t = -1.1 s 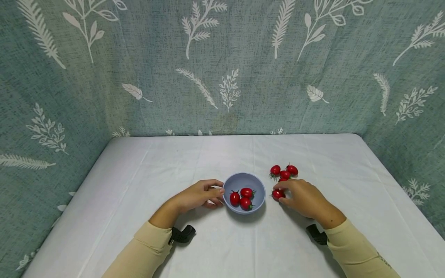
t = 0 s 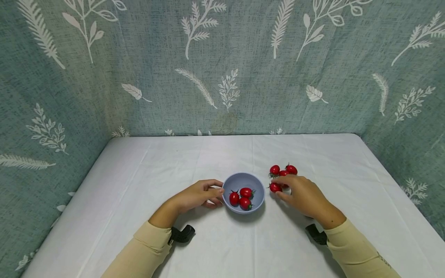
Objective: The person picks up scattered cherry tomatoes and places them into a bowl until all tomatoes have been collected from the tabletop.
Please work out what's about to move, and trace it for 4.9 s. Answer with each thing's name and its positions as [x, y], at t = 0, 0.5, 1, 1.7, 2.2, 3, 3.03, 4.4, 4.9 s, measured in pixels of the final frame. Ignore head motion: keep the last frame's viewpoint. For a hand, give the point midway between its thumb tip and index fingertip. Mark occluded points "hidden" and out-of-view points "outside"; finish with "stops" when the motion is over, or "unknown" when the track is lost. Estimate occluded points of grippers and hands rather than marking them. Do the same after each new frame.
red cherry tomato: [275, 187] [274, 186] [269, 185] [265, 188] [260, 189] [251, 192] [251, 192] [254, 195] [254, 196]
right hand: [268, 189] [267, 187] [262, 186] [258, 189] [253, 190] [243, 192] [243, 192] [246, 190] [256, 182]

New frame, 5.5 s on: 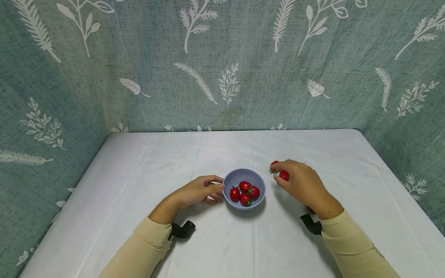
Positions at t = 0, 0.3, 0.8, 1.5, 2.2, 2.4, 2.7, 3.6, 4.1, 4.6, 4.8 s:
red cherry tomato: [284, 176] [284, 176] [285, 178] [284, 179] [283, 182] [283, 182] [282, 182] [280, 179] [277, 176] [268, 177] [266, 177]
right hand: [266, 174] [270, 174] [273, 176] [274, 178] [274, 181] [274, 181] [273, 181] [272, 178] [269, 177] [260, 177] [257, 178]

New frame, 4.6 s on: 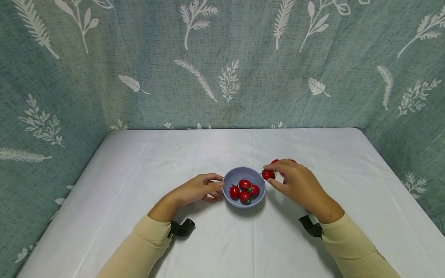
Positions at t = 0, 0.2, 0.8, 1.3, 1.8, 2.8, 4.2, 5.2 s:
red cherry tomato: [268, 175] [266, 176] [255, 183] [251, 189] [249, 192] [251, 190] stops
right hand: [260, 176] [257, 177] [247, 183] [242, 188] [240, 193] [243, 190] [268, 170] [276, 171]

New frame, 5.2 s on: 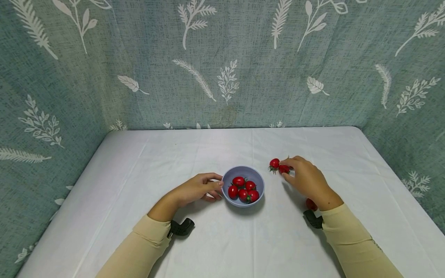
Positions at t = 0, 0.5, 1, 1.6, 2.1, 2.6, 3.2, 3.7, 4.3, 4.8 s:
red cherry tomato: [284, 169] [283, 169] [284, 171] [284, 172] [284, 173] [284, 173] [282, 171] [278, 168] [271, 167] [264, 170]
right hand: [275, 170] [276, 171] [276, 172] [276, 173] [276, 174] [276, 174] [274, 173] [269, 171] [265, 169] [257, 172]

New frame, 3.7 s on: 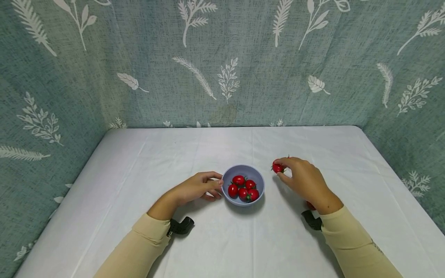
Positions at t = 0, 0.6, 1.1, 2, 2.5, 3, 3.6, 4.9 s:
red cherry tomato: [278, 168] [272, 167] [265, 169] [255, 178] [251, 181] [249, 182] [246, 184] [244, 184]
right hand: [270, 170] [265, 168] [258, 171] [248, 179] [245, 180] [242, 182] [239, 183] [254, 170]

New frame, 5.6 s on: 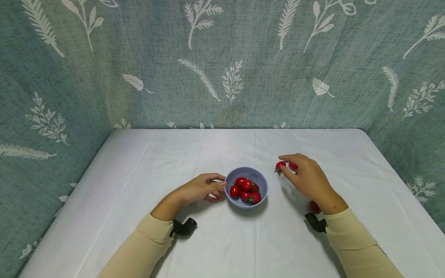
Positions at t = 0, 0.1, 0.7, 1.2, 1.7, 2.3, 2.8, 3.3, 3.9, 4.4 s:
right hand: [275, 163] [276, 162] [284, 162] [286, 163] [286, 166] stops

